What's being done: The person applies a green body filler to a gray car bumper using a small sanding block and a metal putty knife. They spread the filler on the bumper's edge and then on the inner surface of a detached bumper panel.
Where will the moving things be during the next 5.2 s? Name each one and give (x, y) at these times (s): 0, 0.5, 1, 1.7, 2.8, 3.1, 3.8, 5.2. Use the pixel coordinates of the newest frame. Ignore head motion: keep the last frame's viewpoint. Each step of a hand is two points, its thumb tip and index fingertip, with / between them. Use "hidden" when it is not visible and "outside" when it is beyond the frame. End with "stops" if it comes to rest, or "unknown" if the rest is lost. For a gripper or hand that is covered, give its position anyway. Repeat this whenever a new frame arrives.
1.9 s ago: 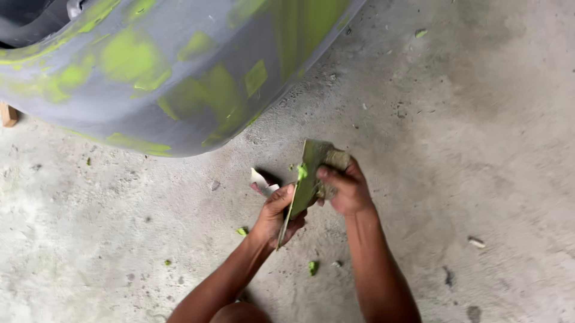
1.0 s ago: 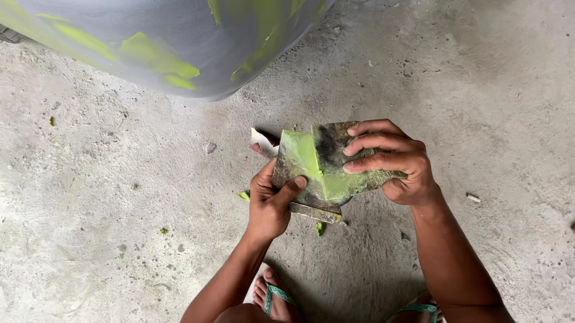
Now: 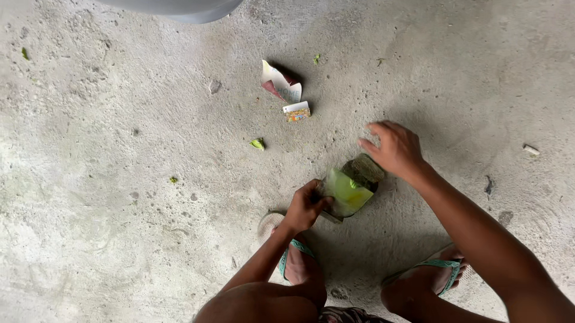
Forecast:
small colorful patterned card: (296, 111) (303, 118) (358, 98) (316, 130) outside outside outside outside
left hand: (333, 201)/(332, 193) (300, 145)/(280, 129) (291, 144)/(293, 151) (310, 130)/(308, 137) (247, 193)/(247, 185) (246, 197)/(245, 187) (253, 194)/(253, 187) (254, 196)/(255, 189)
right hand: (362, 141)/(369, 129) (315, 120)/(315, 117) (373, 94)/(370, 97) (343, 129)/(339, 90) outside outside outside outside

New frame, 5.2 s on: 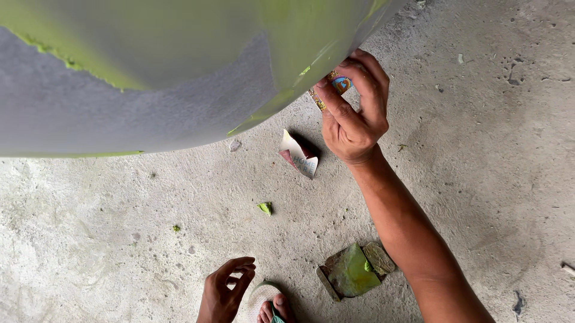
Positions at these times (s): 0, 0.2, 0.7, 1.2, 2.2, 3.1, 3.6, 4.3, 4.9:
small colorful patterned card: (332, 86) (343, 85) (338, 86) (339, 82) (330, 86) (323, 85) (316, 88) (309, 86) (333, 88)
right hand: (334, 87)/(317, 77) (349, 94)/(330, 79) (335, 84)/(317, 77) (339, 76)/(317, 76) (322, 84)/(318, 82) (314, 83)/(316, 79) (304, 87)/(310, 87) (302, 88)/(300, 81) (326, 92)/(327, 89)

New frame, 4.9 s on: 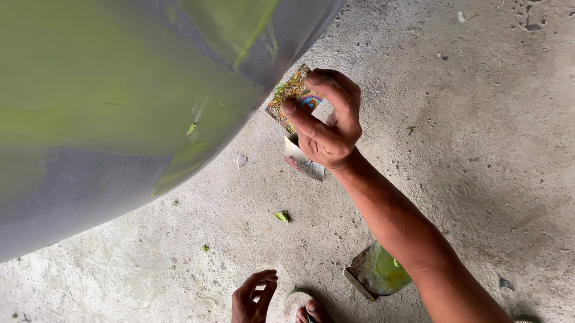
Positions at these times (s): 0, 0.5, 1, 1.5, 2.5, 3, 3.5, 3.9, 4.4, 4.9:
right hand: (290, 103)/(286, 103) (293, 101)/(285, 96) (294, 97)/(275, 91) (293, 105)/(269, 95) (283, 99)/(268, 96) (287, 107)/(270, 99) (286, 107)/(269, 99) (278, 100)/(263, 97) (274, 90)/(278, 106) (276, 106)/(270, 98)

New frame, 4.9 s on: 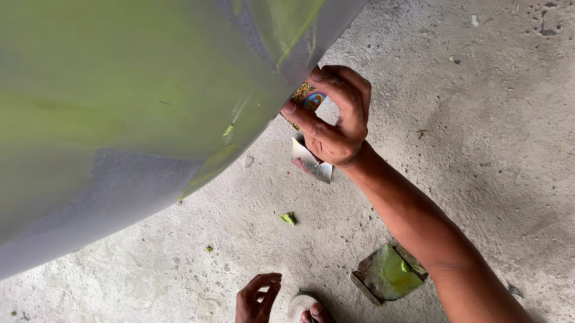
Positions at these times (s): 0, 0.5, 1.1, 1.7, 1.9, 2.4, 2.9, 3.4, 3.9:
small colorful patterned card: (305, 101) (299, 98) (296, 97) (293, 95) (292, 93) (292, 92) (306, 101) (290, 96) (293, 96)
left hand: (278, 284)/(283, 280) (278, 283)/(281, 279) (275, 285)/(278, 280) (275, 285)/(277, 279) (274, 285)/(276, 279) (274, 285)/(276, 280) (285, 287)/(287, 280) (294, 287)/(296, 283) (295, 287)/(296, 283)
right hand: (292, 107)/(287, 99) (286, 105)/(308, 84) (279, 103)/(283, 100) (278, 102)/(278, 100) (276, 100)/(281, 99) (280, 97)/(281, 95) (310, 102)/(301, 91) (292, 94)/(287, 94) (297, 94)/(288, 90)

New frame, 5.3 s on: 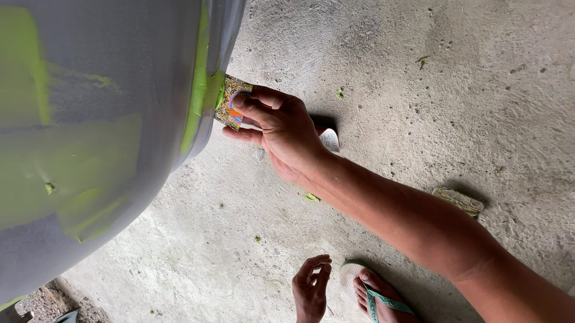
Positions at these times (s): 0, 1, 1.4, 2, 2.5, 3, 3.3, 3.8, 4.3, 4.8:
wide metal putty blade with yellow stain: (410, 235) (410, 235) (410, 235) (410, 235) (424, 242) (340, 273) (317, 280) (266, 275) (297, 267) (306, 265)
small colorful patterned card: (234, 102) (250, 106) (236, 103) (350, 105) (444, 121) (394, 167) (345, 251) (331, 201) (234, 88) (224, 77)
left hand: (328, 265)/(331, 259) (330, 265)/(332, 259) (328, 266)/(330, 260) (366, 250)/(363, 235) (415, 252)/(400, 246) (335, 276)/(330, 241) (316, 270)/(313, 240) (273, 271)/(264, 242) (294, 278)/(283, 251) (303, 276)/(294, 254)
right hand: (235, 100)/(235, 100) (248, 102)/(256, 102) (236, 101)/(239, 97) (352, 103)/(352, 100) (448, 122)/(445, 111) (422, 163)/(400, 155) (379, 262)/(353, 255) (348, 204)/(331, 206) (247, 98)/(230, 93) (236, 95)/(220, 88)

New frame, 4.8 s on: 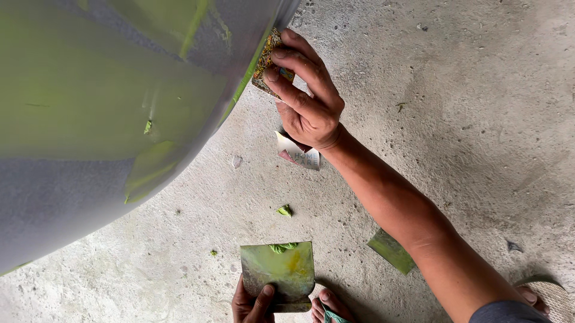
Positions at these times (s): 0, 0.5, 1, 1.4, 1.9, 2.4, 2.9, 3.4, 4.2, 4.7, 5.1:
wide metal putty blade with yellow stain: (279, 275) (280, 274) (282, 273) (282, 272) (261, 231) (245, 250) (246, 246) (248, 244) (253, 227) (215, 256) (214, 261)
small colorful patterned card: (272, 63) (270, 62) (270, 60) (271, 57) (294, 198) (280, 86) (267, 67) (266, 68) (281, 173) (260, 135) (269, 88)
left hand: (269, 288)/(261, 265) (271, 286)/(264, 261) (273, 285)/(266, 259) (273, 282)/(270, 261) (250, 244)/(243, 226) (236, 269)/(219, 244) (238, 263)/(224, 241) (240, 261)/(228, 238) (243, 245)/(232, 224) (207, 279)/(178, 252) (207, 284)/(181, 256)
right hand: (276, 83)/(268, 71) (271, 78)/(259, 72) (266, 74)/(256, 69) (274, 78)/(257, 67) (318, 194)/(294, 198) (275, 101)/(275, 90) (265, 85)/(260, 75) (270, 88)/(257, 75) (307, 168)/(289, 173) (261, 137)/(269, 82) (272, 112)/(270, 88)

